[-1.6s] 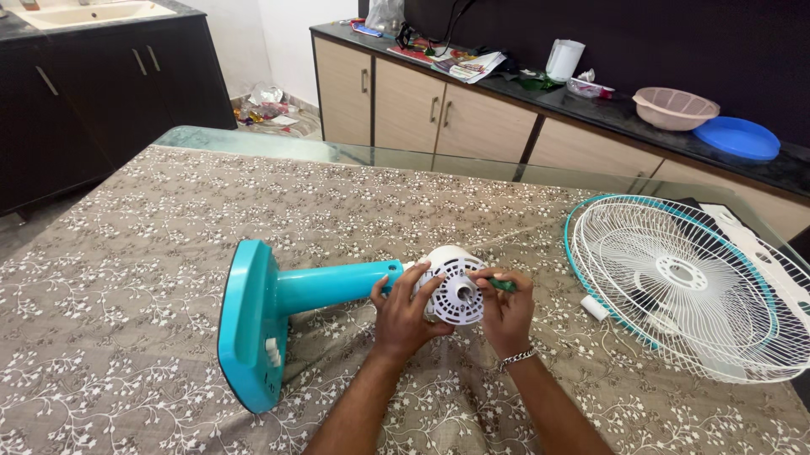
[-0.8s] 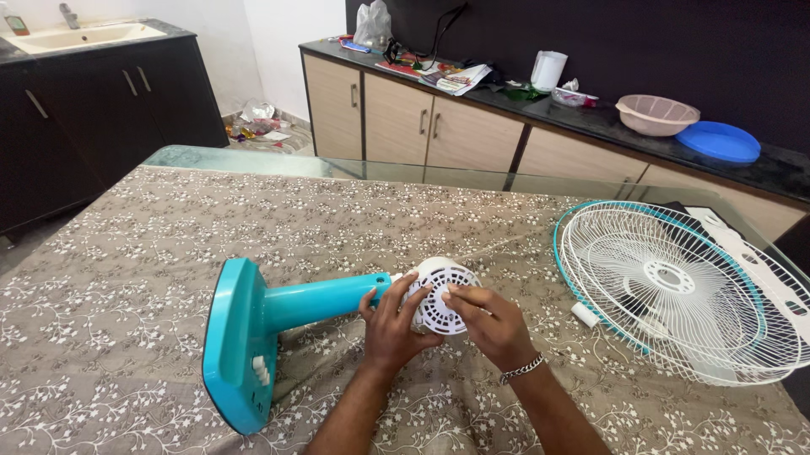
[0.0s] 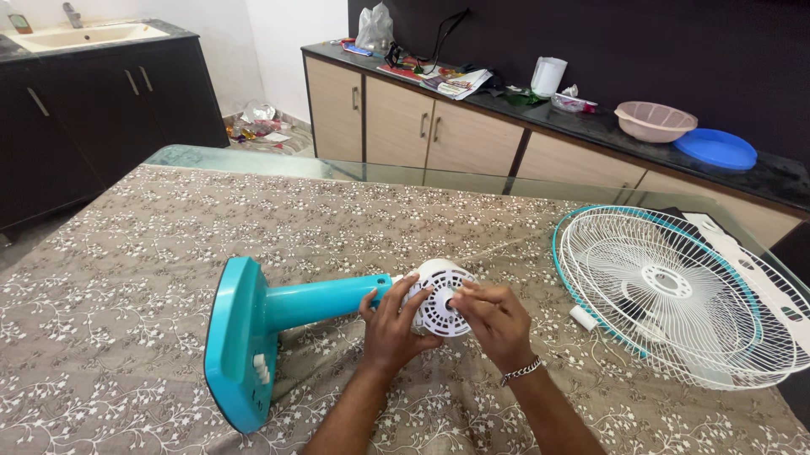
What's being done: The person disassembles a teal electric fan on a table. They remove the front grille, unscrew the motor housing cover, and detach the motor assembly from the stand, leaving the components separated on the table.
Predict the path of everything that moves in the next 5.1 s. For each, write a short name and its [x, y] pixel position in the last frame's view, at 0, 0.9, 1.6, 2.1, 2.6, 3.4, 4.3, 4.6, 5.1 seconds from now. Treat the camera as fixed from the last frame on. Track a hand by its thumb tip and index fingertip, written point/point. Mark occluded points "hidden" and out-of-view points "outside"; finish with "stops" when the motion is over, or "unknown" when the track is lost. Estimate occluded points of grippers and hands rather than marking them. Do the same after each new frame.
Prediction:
right hand: [454, 306]/[456, 297] [454, 309]/[459, 300] [458, 307]/[463, 300] [462, 302]/[471, 287] [466, 301]/[467, 290] [474, 295]/[471, 279] [464, 304]/[463, 289] [460, 306]/[461, 295] [477, 296]/[475, 277]

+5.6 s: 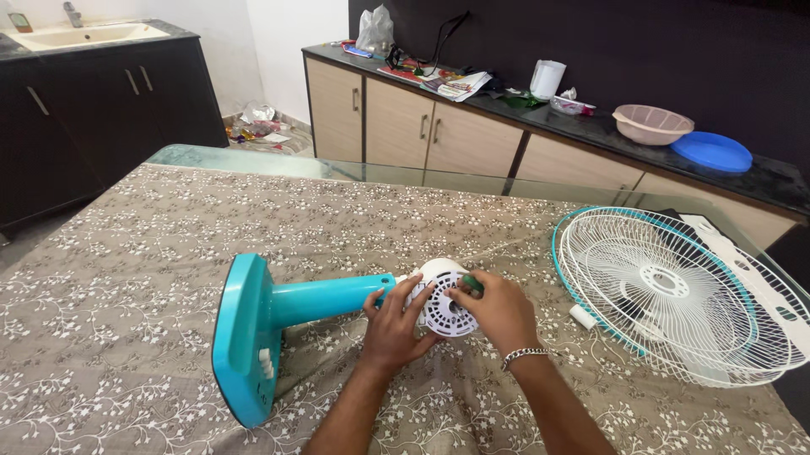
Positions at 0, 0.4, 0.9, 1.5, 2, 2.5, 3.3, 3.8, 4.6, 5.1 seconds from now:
green-handled screwdriver: [468, 282] [462, 282] [457, 277] [457, 275] [486, 260] [492, 270] [487, 283] [478, 288] [489, 267] [469, 242]
right hand: [447, 294]/[466, 286] [452, 290]/[461, 282] [450, 290]/[458, 281] [452, 291]/[459, 282] [480, 261]/[468, 263] [494, 271]/[488, 266] [482, 285]/[486, 277] [465, 295]/[476, 280] [492, 266]/[486, 255] [463, 238]/[468, 223]

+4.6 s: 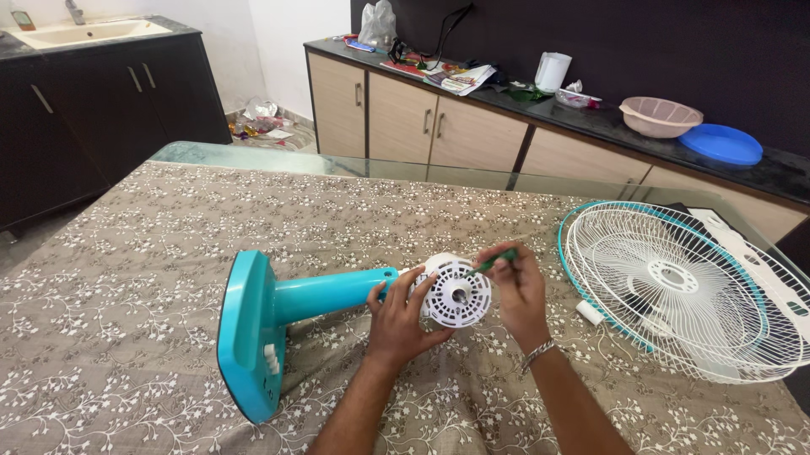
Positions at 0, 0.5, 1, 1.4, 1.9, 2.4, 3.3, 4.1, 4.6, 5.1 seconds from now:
green-handled screwdriver: [494, 262] [474, 237] [469, 234] [472, 233] [470, 266] [462, 273] [457, 267] [455, 269] [558, 288] [578, 335]
right hand: [497, 261]/[491, 249] [468, 232]/[473, 218] [463, 231]/[467, 211] [465, 224]/[461, 213] [462, 278]/[465, 266] [460, 284]/[461, 269] [462, 277]/[462, 262] [451, 280]/[461, 265] [543, 300]/[549, 305] [563, 345]/[564, 343]

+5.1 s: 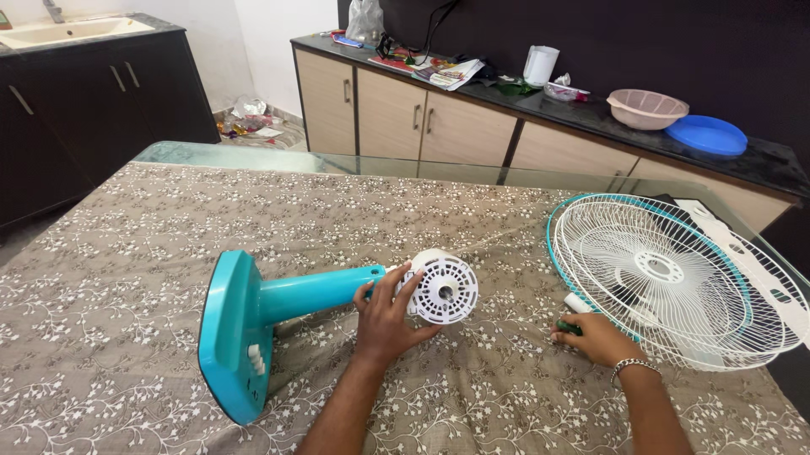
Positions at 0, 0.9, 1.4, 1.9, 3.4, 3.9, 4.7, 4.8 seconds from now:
green-handled screwdriver: [567, 329] [486, 302] [493, 294] [484, 282] [480, 291] [475, 293] [465, 300] [465, 300]
left hand: [441, 331]/[420, 273] [445, 333]/[442, 263] [446, 318]/[444, 246] [453, 317]/[446, 239] [441, 326]/[451, 252] stops
right hand: [552, 338]/[554, 337] [484, 309]/[481, 297] [500, 294]/[490, 290] [481, 280]/[477, 273] [506, 284]/[489, 290] [499, 288]/[485, 292] [446, 306]/[445, 288] [445, 307]/[445, 290]

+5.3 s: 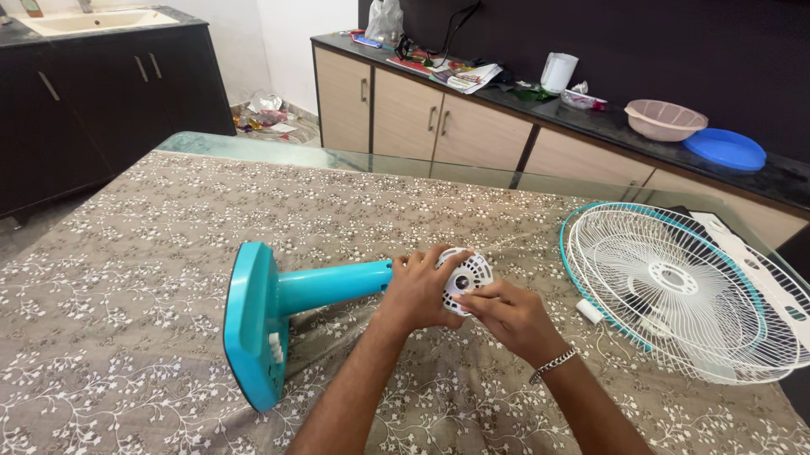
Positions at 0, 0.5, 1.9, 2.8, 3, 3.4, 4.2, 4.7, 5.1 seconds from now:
green-handled screwdriver: [481, 303] [481, 299] [479, 298] [480, 302] [479, 305] [477, 311] [478, 342] [476, 340] [468, 337]
right hand: [469, 312]/[460, 299] [474, 305]/[468, 290] [470, 306]/[465, 284] [474, 307]/[461, 291] [472, 313]/[455, 298] [473, 320]/[454, 312] [485, 341]/[477, 352] [481, 336]/[464, 339] [475, 329]/[456, 337]

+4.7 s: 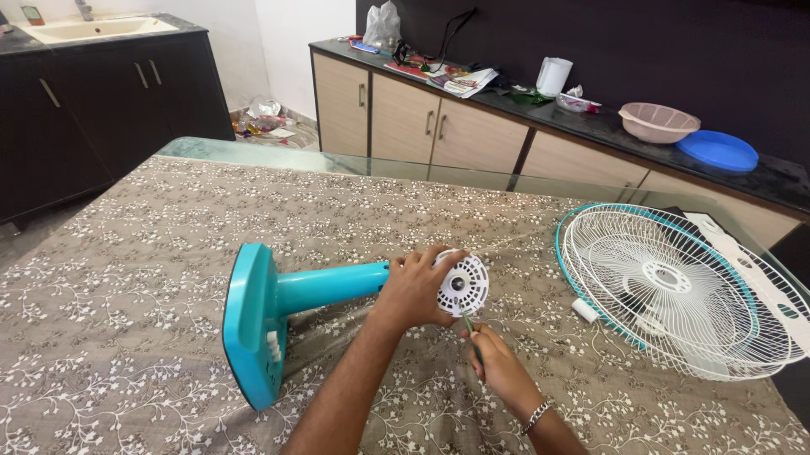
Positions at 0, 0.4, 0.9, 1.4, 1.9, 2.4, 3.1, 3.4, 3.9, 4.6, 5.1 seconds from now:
green-handled screwdriver: [473, 339] [465, 337] [461, 334] [473, 343] [456, 346] [465, 334] [473, 336] [473, 337] [465, 339] [472, 331] [469, 318]
left hand: [452, 328]/[464, 252] [453, 330]/[465, 251] [450, 328]/[461, 249] [454, 326]/[463, 248] [453, 324]/[463, 251] [455, 323]/[463, 253] [462, 329]/[473, 265] [459, 335]/[468, 266] [455, 333]/[464, 261] [456, 330]/[469, 271] [455, 318]/[467, 261]
right hand: [478, 335]/[461, 338] [472, 329]/[454, 336] [460, 330]/[454, 336] [477, 329]/[464, 343] [468, 327]/[445, 330] [468, 317]/[455, 322] [474, 324]/[466, 330] [469, 324]/[460, 332] [465, 320]/[445, 338] [469, 321]/[458, 329] [462, 320]/[468, 333]

